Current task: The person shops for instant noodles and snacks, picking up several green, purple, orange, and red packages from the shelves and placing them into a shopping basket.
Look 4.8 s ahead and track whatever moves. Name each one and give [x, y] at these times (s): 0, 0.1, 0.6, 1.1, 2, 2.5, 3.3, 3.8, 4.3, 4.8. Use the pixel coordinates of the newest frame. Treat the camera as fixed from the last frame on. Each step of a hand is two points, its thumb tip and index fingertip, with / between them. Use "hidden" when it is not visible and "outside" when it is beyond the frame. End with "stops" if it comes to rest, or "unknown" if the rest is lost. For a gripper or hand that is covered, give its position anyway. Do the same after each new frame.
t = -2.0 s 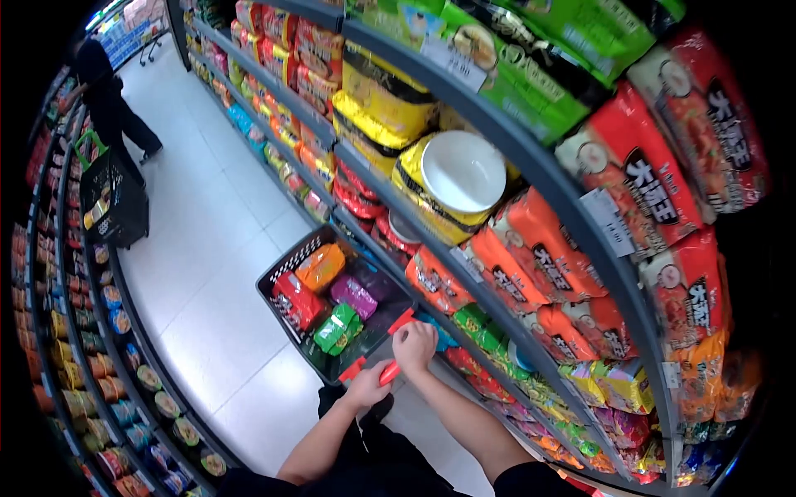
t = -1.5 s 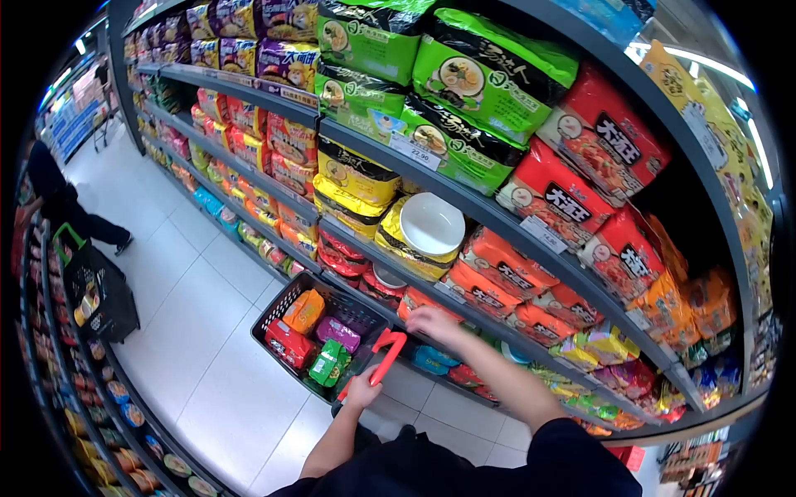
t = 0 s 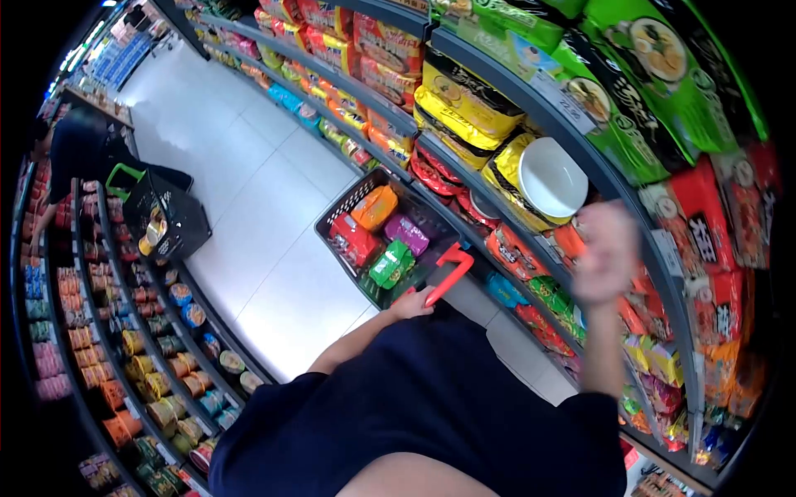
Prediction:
black shopping basket with red handle: [388, 242] [385, 236] [369, 224] [342, 197] [328, 181] [337, 199] [337, 199] [337, 199] [337, 199] [321, 175]
purple and yellow noodle multipack: outside outside outside outside outside outside [280, 158] [325, 155] [285, 129] [285, 129]
left hand: [433, 309]/[436, 290] [431, 309]/[434, 291] [408, 289]/[414, 270] [359, 242]/[366, 231] [336, 204]/[344, 192] outside [262, 184]/[270, 189] [324, 156]/[326, 166] [299, 182]/[306, 184] [299, 177]/[303, 182]
right hand: [589, 238]/[588, 219] [497, 257]/[491, 248] [412, 280]/[407, 258] [360, 230]/[364, 216] outside [340, 26]/[338, 3] [323, 165]/[319, 170] [359, 169]/[364, 176] [320, 167]/[324, 168] [324, 160]/[332, 162]

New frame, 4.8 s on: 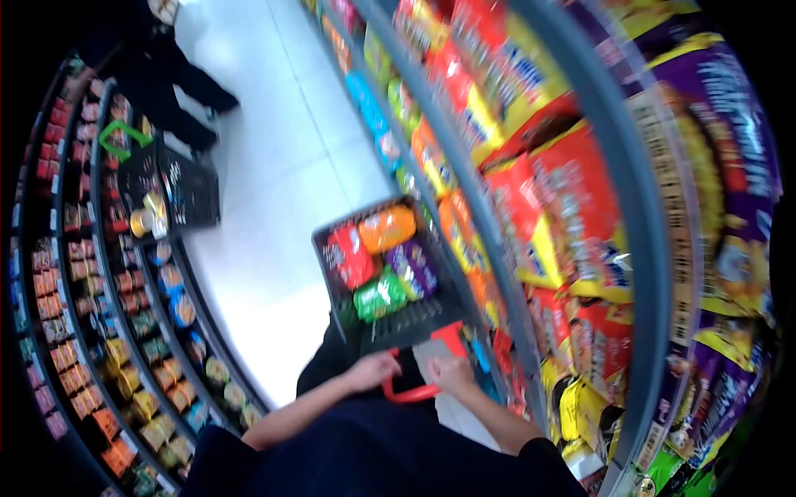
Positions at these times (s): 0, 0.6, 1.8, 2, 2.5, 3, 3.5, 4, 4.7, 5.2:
black shopping basket with red handle: [389, 276] [363, 228] [360, 211] [357, 211] [354, 209] [339, 212] [337, 214] [335, 208] [330, 169] [323, 145]
left hand: [393, 367]/[394, 369] [392, 343]/[386, 329] [374, 318]/[365, 304] [366, 317]/[360, 304] [344, 304]/[341, 296] [310, 302]/[305, 293] [303, 305]/[298, 295] [305, 299]/[300, 288] [308, 242]/[305, 237] [303, 199]/[297, 195]
right hand: [430, 361]/[438, 367] [409, 291]/[414, 291] [383, 306]/[386, 307] [376, 307]/[380, 305] [358, 309]/[363, 306] [326, 322]/[320, 305] [333, 324]/[333, 304] [335, 316]/[337, 295] [342, 233]/[340, 220] [338, 186]/[336, 175]

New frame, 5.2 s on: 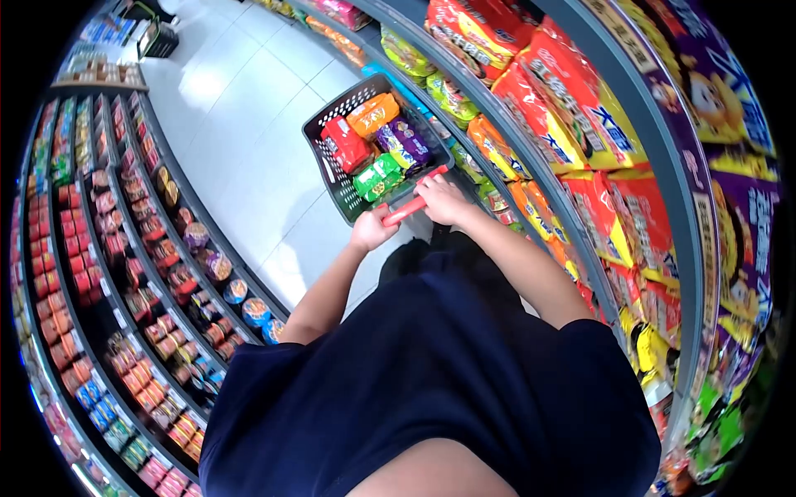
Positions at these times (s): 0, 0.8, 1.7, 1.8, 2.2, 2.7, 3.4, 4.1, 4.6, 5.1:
black shopping basket with red handle: [376, 152] [352, 123] [333, 108] [330, 105] [313, 83] [294, 61] [277, 51] [275, 46] stops
left hand: [397, 225]/[388, 222] [368, 176]/[363, 174] [347, 143]/[345, 144] [343, 137]/[341, 137] [318, 108]/[316, 108] [290, 78]/[285, 79] [266, 52]/[266, 52] [272, 52]/[271, 54] [266, 47]/[265, 49] [263, 48]/[264, 48]
right hand: [428, 206]/[421, 196] [396, 155]/[397, 149] [380, 130]/[381, 130] [374, 123]/[375, 123] [344, 90]/[344, 93] [309, 58]/[306, 65] [285, 38]/[285, 41] [394, 179]/[399, 189] [325, 86]/[334, 80] [397, 61]/[421, 47]

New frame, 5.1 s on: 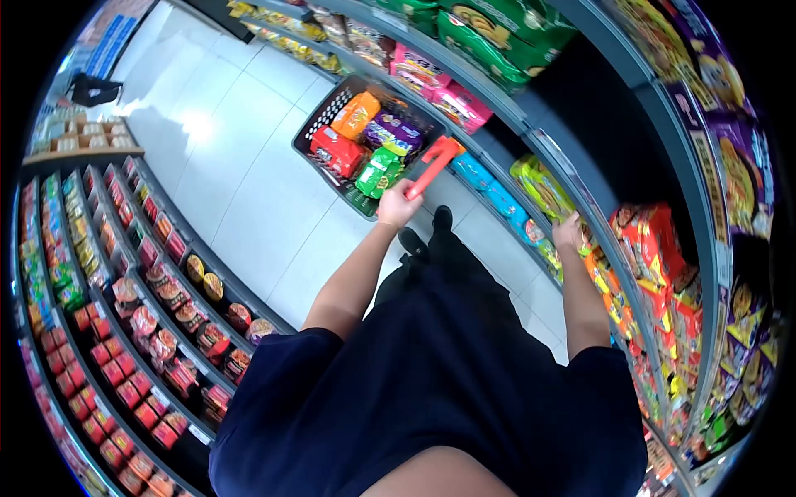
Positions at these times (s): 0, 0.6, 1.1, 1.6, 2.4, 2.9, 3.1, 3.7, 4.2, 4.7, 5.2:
dark green noodle multipack: [507, 25] [507, 25] [503, 29] [352, 156] [372, 174] [371, 164] stops
left hand: [422, 195]/[414, 189] [422, 195]/[414, 189] [421, 196]/[415, 193] [310, 154]/[338, 156] [374, 196]/[369, 198] [328, 162]/[338, 163] [330, 116]/[340, 114] outside unknown
right hand: [556, 220]/[579, 208] [541, 57]/[584, 50] [534, 73]/[568, 60] [371, 155]/[371, 121] [383, 171]/[390, 156] [394, 103]/[395, 92] [445, 26]/[450, 11] [583, 6]/outside unknown

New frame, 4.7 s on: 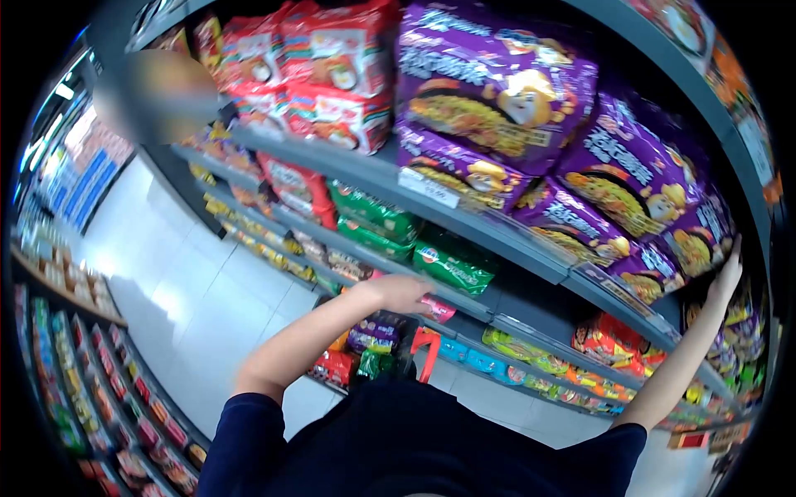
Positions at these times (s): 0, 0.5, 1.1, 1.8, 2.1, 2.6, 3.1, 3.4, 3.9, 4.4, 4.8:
black shopping basket with red handle: [367, 348] [367, 348] [367, 348] [367, 348] [367, 348] [367, 348] [367, 348] [342, 342] [330, 337] [321, 335] [312, 326]
purple noodle multipack: [700, 234] [675, 335] [397, 332] [347, 400] [330, 366] [322, 321] [274, 280] stops
left hand: [428, 311]/[430, 294] [365, 376]/[365, 373] [352, 326]/[376, 327] [325, 409]/[333, 408] [311, 381]/[327, 379] [317, 324]/[317, 327] [329, 355]/[337, 353] [392, 386]/[385, 376] [386, 387]/[382, 380] [369, 390]/[363, 378] [284, 240]/[288, 235]
right hand: [736, 239]/[732, 236] [683, 303]/[683, 299] [443, 296]/[438, 296] [374, 387]/[380, 379] [358, 350]/[361, 342] [335, 312]/[330, 301] [408, 355]/[408, 355] [399, 352]/[402, 355] [385, 345]/[390, 347] [374, 351]/[384, 351] [354, 336]/[363, 336]

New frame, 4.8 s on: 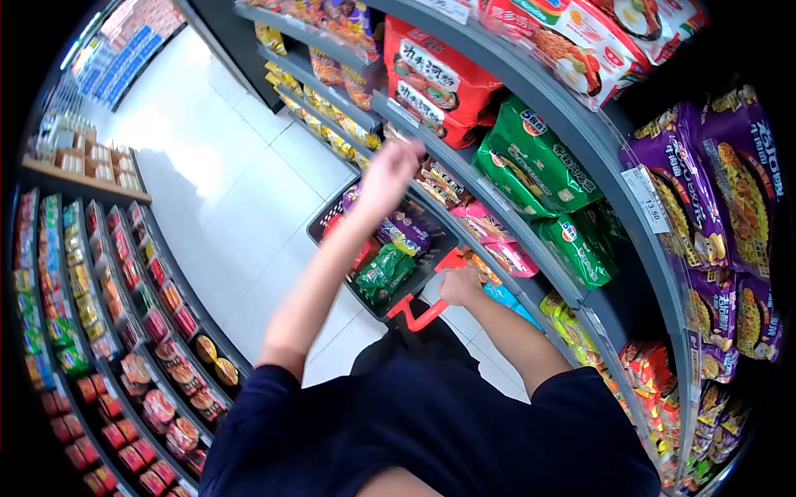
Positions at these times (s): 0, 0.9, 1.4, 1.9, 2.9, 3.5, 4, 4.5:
black shopping basket with red handle: [386, 248] [359, 207] [348, 179] [348, 179] [348, 194] hidden hidden [333, 204]
red noodle multipack with white label: [438, 67] [397, 98] [310, 221] [389, 202] [380, 197] stops
left hand: [415, 158]/[420, 151] [329, 88]/[330, 85] [272, 213]/[274, 210] [370, 203]/[372, 192] [423, 49]/[438, 51] unknown
right hand: [443, 282]/[451, 283] [419, 244]/[419, 241] [355, 232]/[350, 233] [404, 235]/[408, 236] [417, 253]/[411, 246] unknown

